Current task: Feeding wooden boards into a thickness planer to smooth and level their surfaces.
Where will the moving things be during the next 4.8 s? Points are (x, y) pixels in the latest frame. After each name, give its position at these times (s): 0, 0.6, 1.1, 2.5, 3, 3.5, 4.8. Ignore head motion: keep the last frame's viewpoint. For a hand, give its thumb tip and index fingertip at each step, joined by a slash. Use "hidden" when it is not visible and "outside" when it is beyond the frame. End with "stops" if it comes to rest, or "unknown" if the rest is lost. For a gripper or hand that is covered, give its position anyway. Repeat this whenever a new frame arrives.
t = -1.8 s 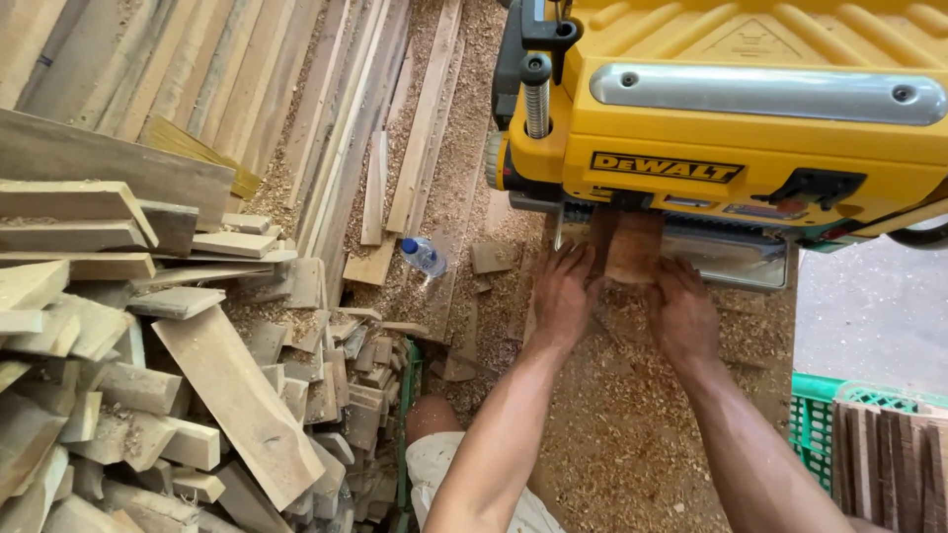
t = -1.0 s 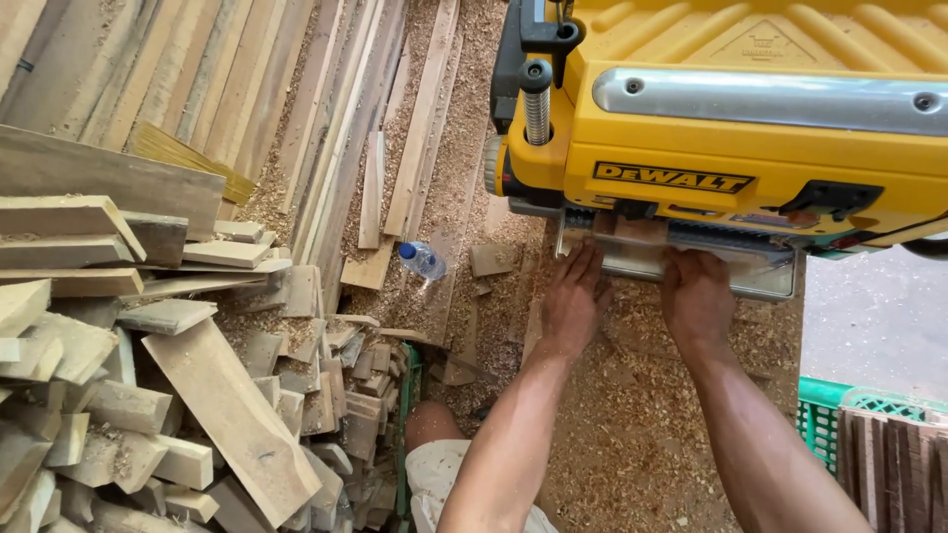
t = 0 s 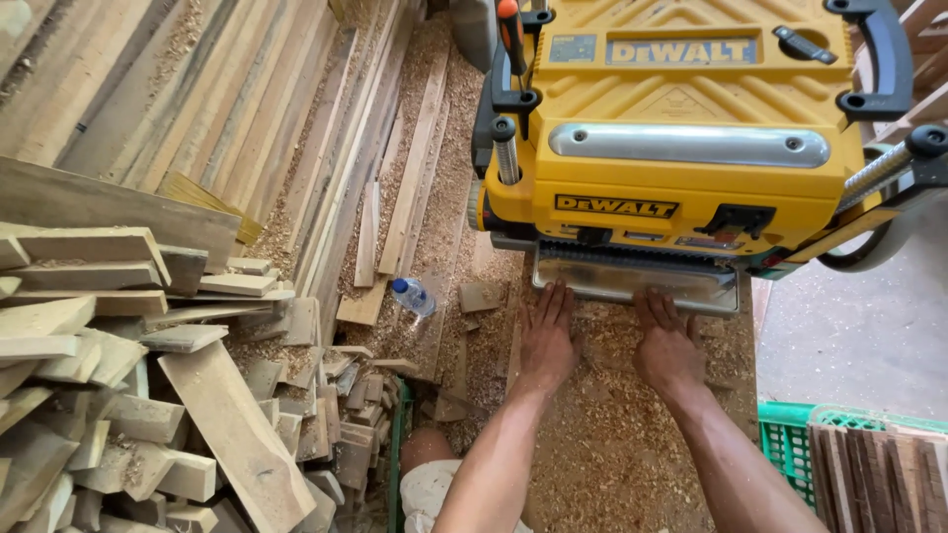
reddish-brown board with one pale face: hidden hidden hidden outside outside (846, 504) (598, 350)
left hand: (582, 334)/(570, 290) (580, 338)/(571, 291) (578, 339)/(570, 290) outside/(900, 478) outside (808, 527)/(772, 463) (585, 408)/(549, 355)
right hand: (647, 341)/(638, 293) (651, 341)/(640, 294) (647, 344)/(638, 293) outside outside outside (644, 411)/(651, 357)

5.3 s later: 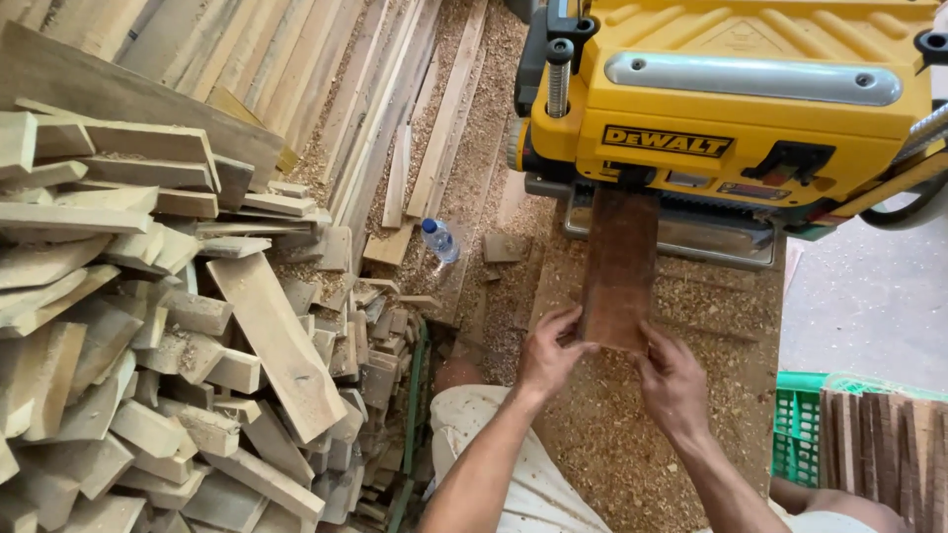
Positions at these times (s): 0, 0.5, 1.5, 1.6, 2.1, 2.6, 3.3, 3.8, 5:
reddish-brown board with one pale face: (619, 269) (625, 233) (629, 205) (627, 204) (626, 194) hidden hidden hidden hidden
left hand: (594, 346)/(580, 311) (606, 282)/(593, 252) (609, 232)/(594, 221) (611, 235)/(595, 222) (641, 251)/(611, 213) (634, 276)/(618, 228) (645, 343)/(634, 302) (623, 385)/(611, 336) outside
right hand: (634, 356)/(643, 323) (636, 292)/(643, 261) (656, 234)/(658, 220) (658, 230)/(657, 218) (648, 241)/(654, 225) (652, 257)/(652, 230) (679, 353)/(681, 321) (669, 398)/(661, 361) outside

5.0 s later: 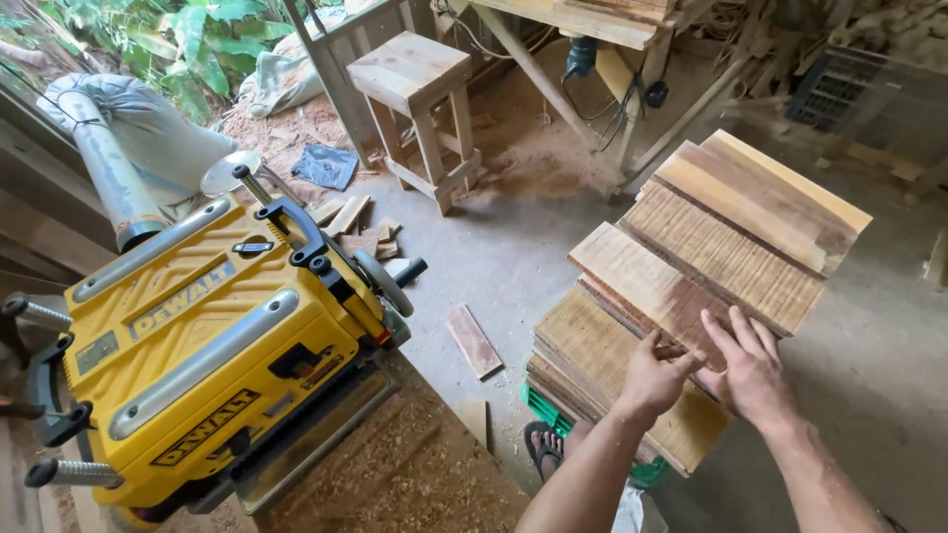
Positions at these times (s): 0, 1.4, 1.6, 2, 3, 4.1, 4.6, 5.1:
two-tone cream and brown board: (659, 296) (636, 322) (640, 314) (595, 326) (316, 516) (304, 453) (294, 441) (282, 434)
left hand: (704, 352)/(658, 329) (614, 352)/(589, 322) (607, 328)/(598, 299) (571, 369)/(558, 324) outside (316, 493)/(280, 479) (292, 473)/(280, 467) (290, 470)/(272, 464)
right hand: (694, 370)/(705, 313) (707, 377)/(669, 366) (715, 350)/(678, 335) (656, 376)/(624, 347) outside/(373, 499) (347, 470)/(335, 441) (328, 442)/(325, 426) (323, 422)/(327, 413)

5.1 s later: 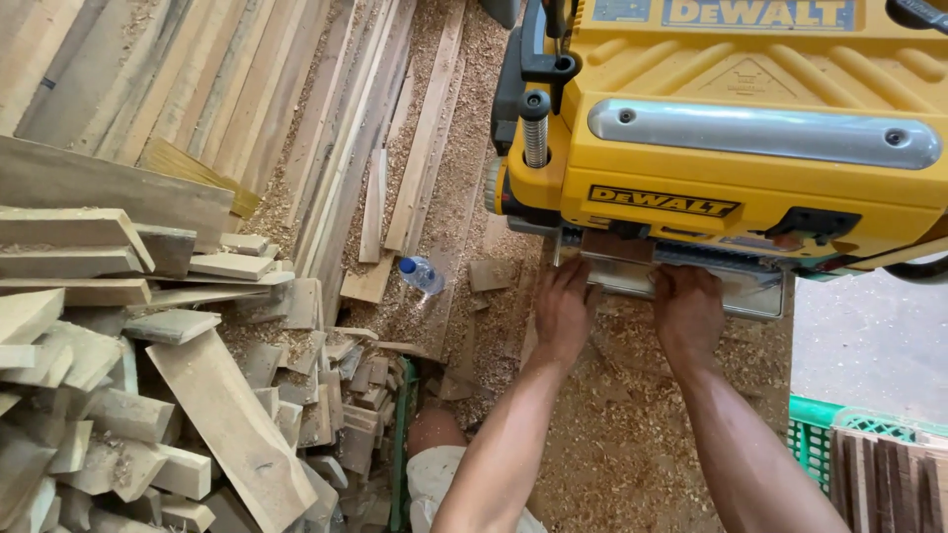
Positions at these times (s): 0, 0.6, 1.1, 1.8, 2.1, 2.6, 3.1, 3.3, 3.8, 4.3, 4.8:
left hand: (600, 285)/(591, 264) (589, 315)/(579, 284) (597, 338)/(581, 283) (597, 340)/(582, 283) (613, 341)/(595, 299) outside outside outside outside outside outside
right hand: (656, 274)/(664, 268) (678, 329)/(681, 295) (676, 339)/(679, 293) (676, 346)/(681, 293) (729, 401)/(743, 358) outside outside outside outside outside outside

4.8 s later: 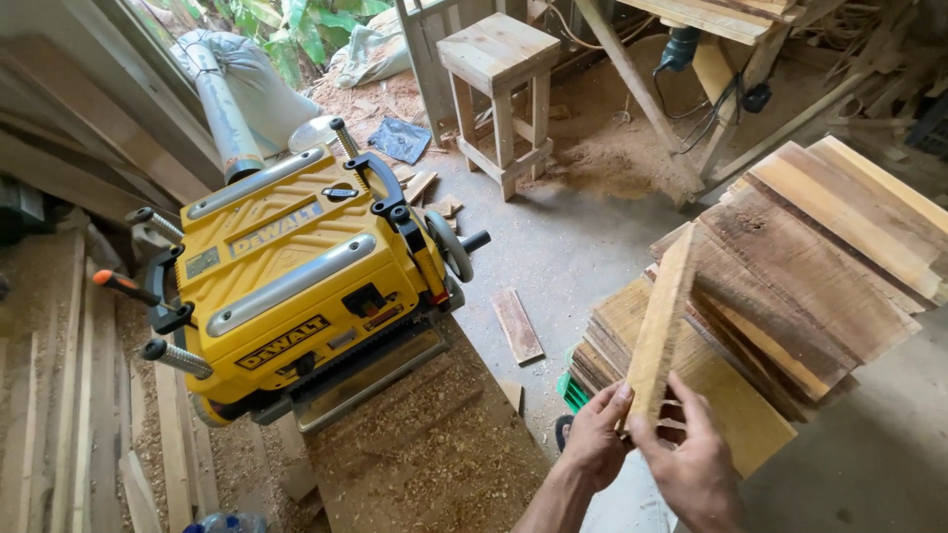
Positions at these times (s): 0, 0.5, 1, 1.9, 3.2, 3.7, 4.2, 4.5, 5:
tan board with saw marks: (662, 326) (512, 373) (364, 447) (350, 393) hidden hidden hidden hidden hidden
left hand: (629, 387)/(640, 386) (512, 434)/(495, 408) (402, 521)/(361, 490) (351, 433)/(336, 429) (340, 410)/(318, 403) (361, 433)/(328, 411) (373, 441)/(334, 411) stops
right hand: (633, 413)/(670, 373) (559, 430)/(546, 396) (418, 507)/(419, 449) (392, 414)/(390, 398) (379, 385)/(377, 373) (422, 401)/(396, 372) stops

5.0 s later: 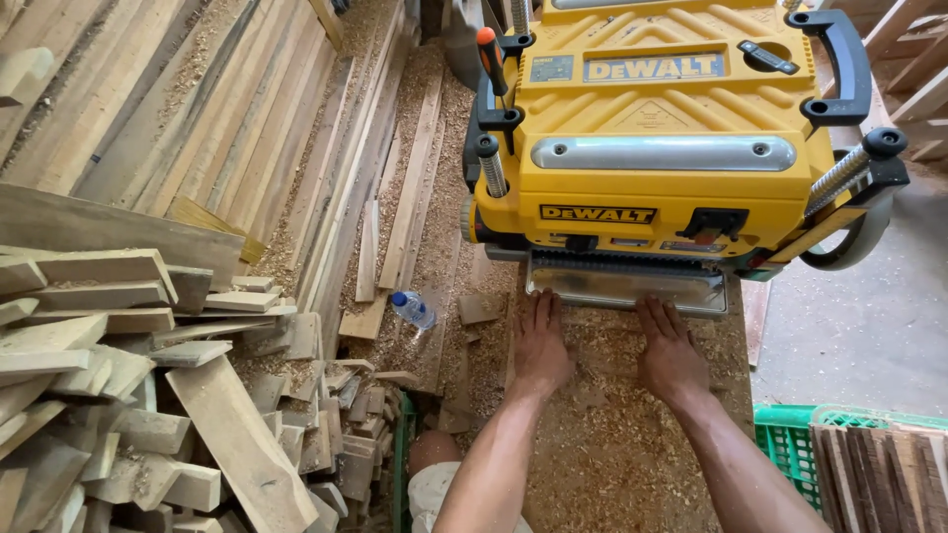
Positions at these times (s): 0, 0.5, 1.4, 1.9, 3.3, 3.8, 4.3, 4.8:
dark board with orange edge: hidden hidden outside outside outside outside (598, 363) (587, 328)
left hand: (573, 347)/(556, 298) (573, 348)/(557, 295) (919, 532)/(927, 482) outside outside outside/(842, 483) (605, 437)/(561, 378) (582, 411)/(557, 357)
right hand: (648, 353)/(641, 303) (645, 355)/(640, 303) outside outside outside outside (617, 449)/(633, 392) (596, 409)/(602, 374)

